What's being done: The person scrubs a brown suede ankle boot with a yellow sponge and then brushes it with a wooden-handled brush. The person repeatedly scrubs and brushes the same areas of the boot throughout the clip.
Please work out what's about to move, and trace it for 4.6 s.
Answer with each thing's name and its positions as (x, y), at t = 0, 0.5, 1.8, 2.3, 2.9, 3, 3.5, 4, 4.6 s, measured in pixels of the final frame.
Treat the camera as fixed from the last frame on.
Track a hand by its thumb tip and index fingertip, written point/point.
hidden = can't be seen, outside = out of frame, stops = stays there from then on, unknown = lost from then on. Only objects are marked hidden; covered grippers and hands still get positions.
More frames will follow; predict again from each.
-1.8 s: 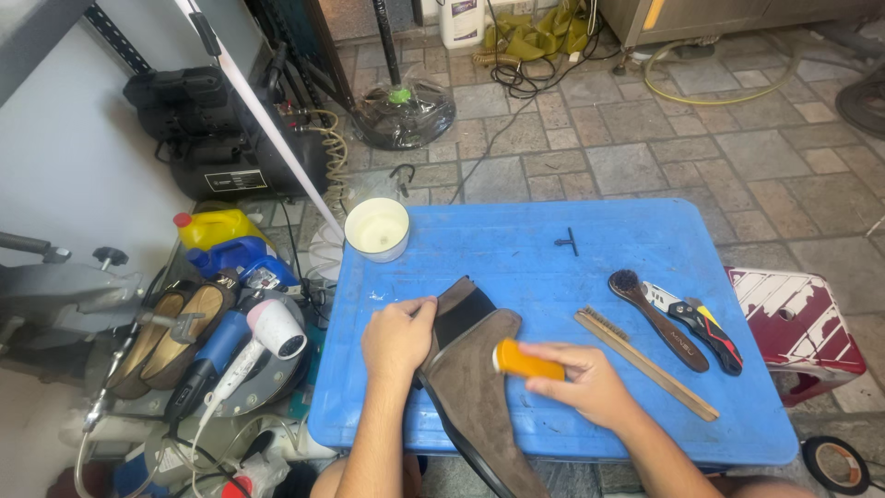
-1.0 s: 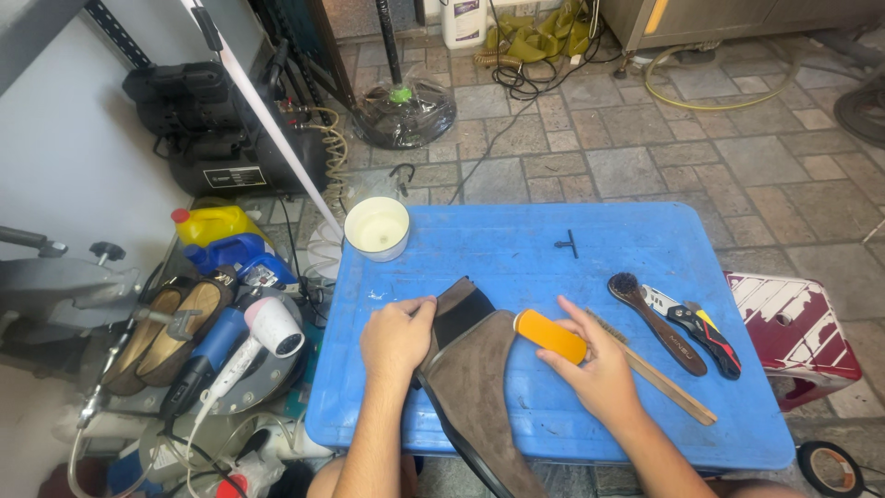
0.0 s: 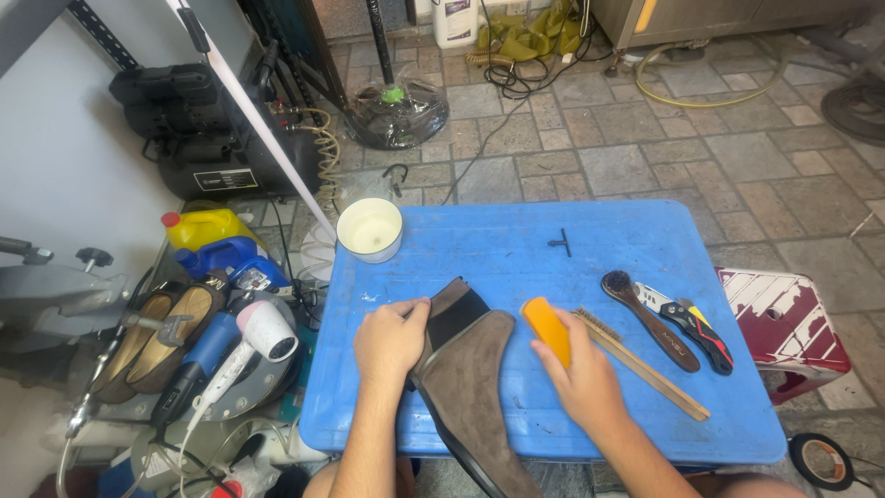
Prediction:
yellow-orange scrub brush: (548, 331) (547, 332) (495, 365) (490, 392) (499, 376) (493, 371) (493, 363) (501, 378) (516, 398)
right hand: (538, 347)/(557, 315) (541, 353)/(551, 314) (493, 389)/(501, 344) (492, 416)/(486, 365) (491, 388)/(482, 350) (492, 389)/(490, 343) (486, 380)/(489, 331) (502, 403)/(490, 358) (507, 424)/(487, 379)

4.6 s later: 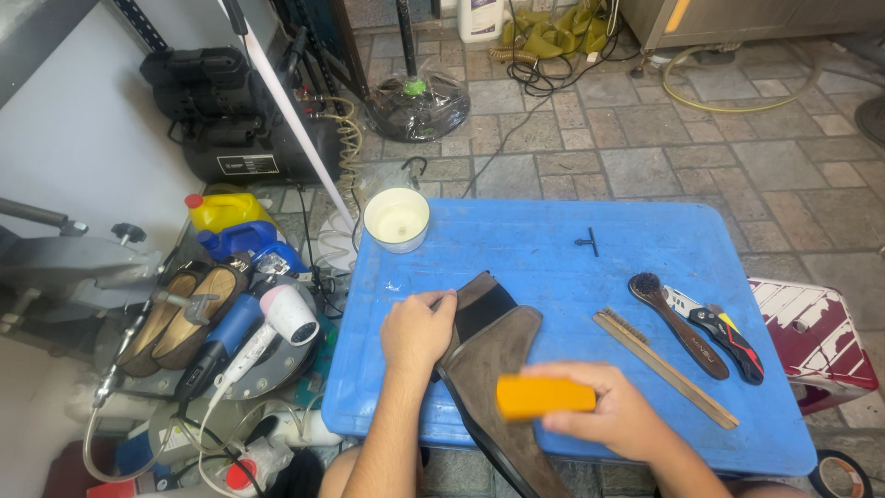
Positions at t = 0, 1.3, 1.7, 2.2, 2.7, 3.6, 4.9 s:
yellow-orange scrub brush: (545, 396) (508, 377) (543, 423) (526, 401) (519, 365) (527, 397) (612, 356)
left hand: (451, 292)/(447, 295) (451, 293)/(446, 298) (452, 292)/(447, 296) (451, 294)/(446, 296) (453, 294)/(448, 297) (452, 294)/(447, 296) (424, 294)/(417, 306)
right hand: (536, 422)/(515, 375) (506, 404)/(501, 361) (551, 447)/(526, 409) (526, 416)/(510, 386) (519, 388)/(518, 346) (531, 417)/(512, 371) (628, 371)/(621, 354)

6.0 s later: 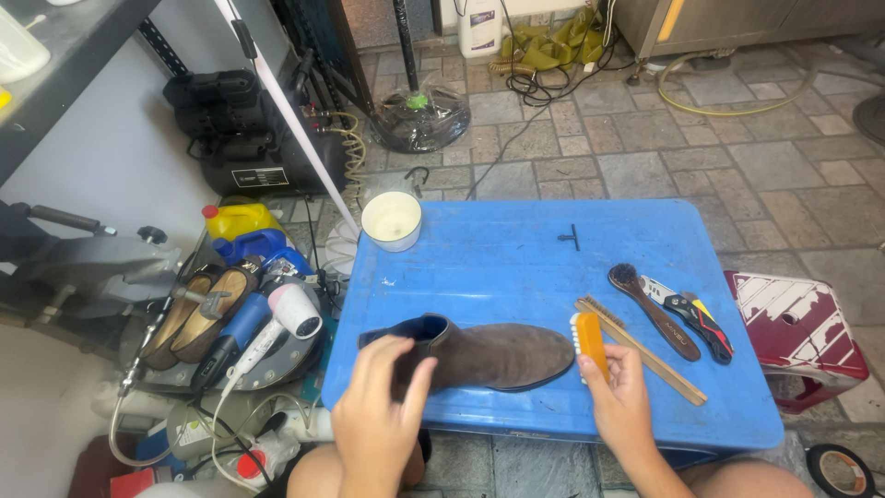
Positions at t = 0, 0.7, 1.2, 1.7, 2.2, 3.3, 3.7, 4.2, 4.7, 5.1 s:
brown suede ankle boot: (473, 357) (483, 362) (479, 361) (497, 351) (502, 350) (500, 341) (500, 341) (500, 341) (508, 322) (540, 335)
yellow-orange scrub brush: (589, 346) (576, 346) (536, 409) (597, 385) (572, 396) (596, 374) (631, 329) (653, 321) stops
left hand: (423, 367)/(402, 353) (443, 343)/(433, 365) (450, 335)/(446, 341) (458, 261)/(466, 278) (466, 281)/(466, 280) (425, 347)/(408, 326) (465, 411)/(454, 370) (549, 405)/(521, 369) (529, 390)/(470, 326) (547, 396)/(509, 332)
right hand: (583, 359)/(594, 348) (555, 361)/(587, 335) (547, 432)/(549, 375) (595, 404)/(599, 362) (569, 416)/(576, 372) (594, 390)/(591, 359) (623, 345)/(644, 315) (571, 395)/(565, 381) (570, 399)/(569, 387) (574, 391)/(579, 377)

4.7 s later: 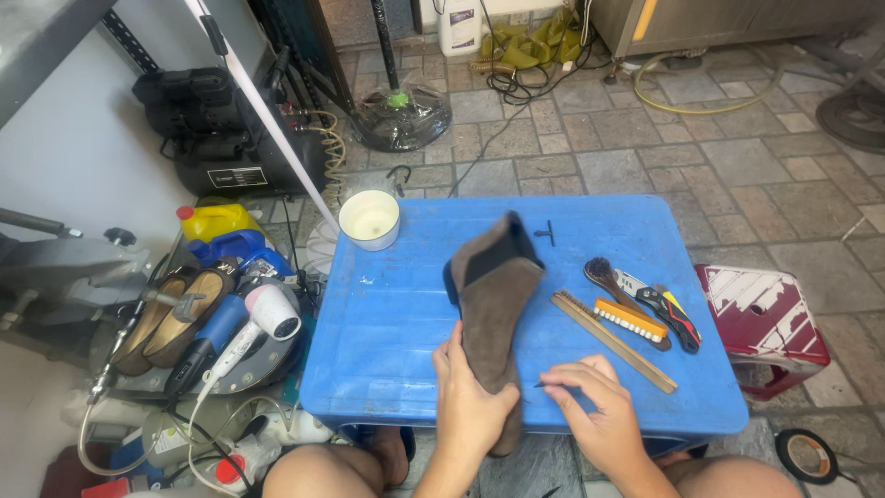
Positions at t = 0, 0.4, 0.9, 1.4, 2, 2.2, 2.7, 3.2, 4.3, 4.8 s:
brown suede ankle boot: (492, 318) (524, 330) (511, 324) (509, 318) stops
yellow-orange scrub brush: (631, 320) (631, 320) (631, 320) (631, 320) (618, 313) (621, 306) (545, 318) (560, 312) (614, 310) (614, 310)
long light wooden wire brush: (614, 342) (614, 342) (614, 342) (614, 342) (594, 321) (595, 310) stops
small dark sandpaper piece: (542, 383) (554, 367) (552, 352) hidden hidden hidden hidden hidden (538, 322) (538, 316)
left hand: (512, 386)/(453, 323) (529, 391)/(492, 328) (496, 377)/(480, 319) (484, 367)/(472, 323) (492, 363)/(480, 327) (487, 360)/(479, 326) stops
right hand: (553, 394)/(551, 382) (557, 385)/(561, 371) (553, 367)/(558, 361) (602, 351)/(628, 348) (609, 325)/(635, 322) (594, 329)/(634, 333) (530, 338)/(559, 347) (552, 327)/(581, 335) (549, 330)/(548, 319) (534, 337)/(535, 321)

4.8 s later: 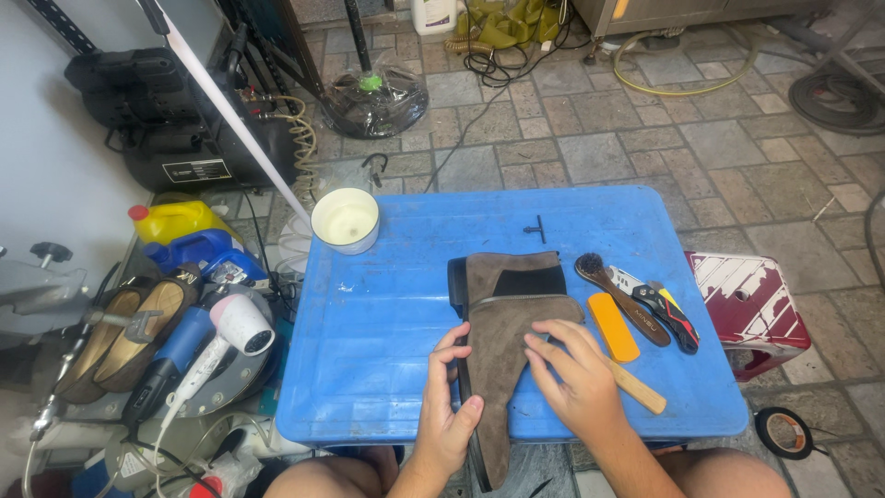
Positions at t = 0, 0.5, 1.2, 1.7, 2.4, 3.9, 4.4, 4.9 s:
small dark sandpaper piece: (534, 336) (499, 364) (506, 359) (535, 325) (529, 349) (507, 370) (503, 388) (519, 356)
right hand: (530, 359)/(531, 342) (518, 373)/(509, 354) (522, 375)/(516, 359) (532, 365)/(524, 347) (543, 375)/(539, 365) (519, 409)/(507, 384) (527, 406)/(507, 386) (543, 385)/(520, 365)

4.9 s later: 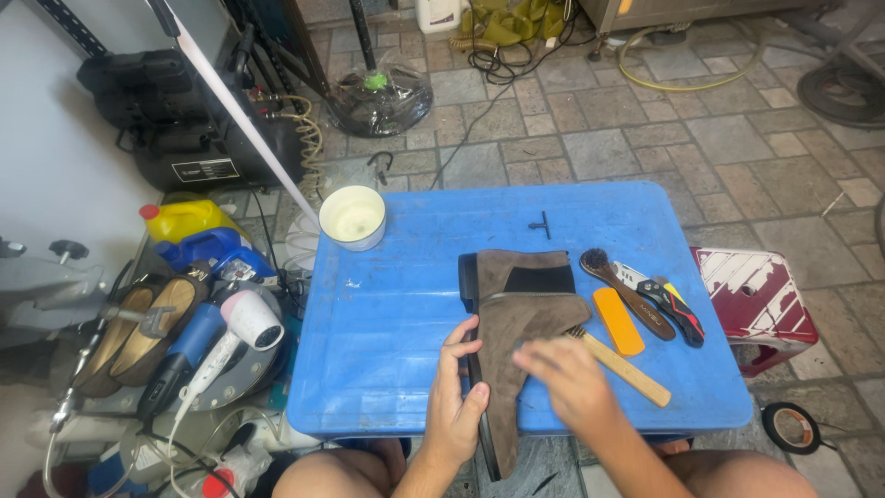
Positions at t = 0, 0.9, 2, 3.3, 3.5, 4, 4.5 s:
small dark sandpaper piece: (521, 347) (547, 320) (556, 310) (525, 360) (526, 359) (524, 369) (537, 336)
right hand: (545, 376)/(521, 356) (562, 347)/(540, 329) (568, 347)/(543, 325) (541, 387)/(528, 357) (543, 391)/(524, 361) (532, 400)/(519, 375) (543, 365)/(537, 341)

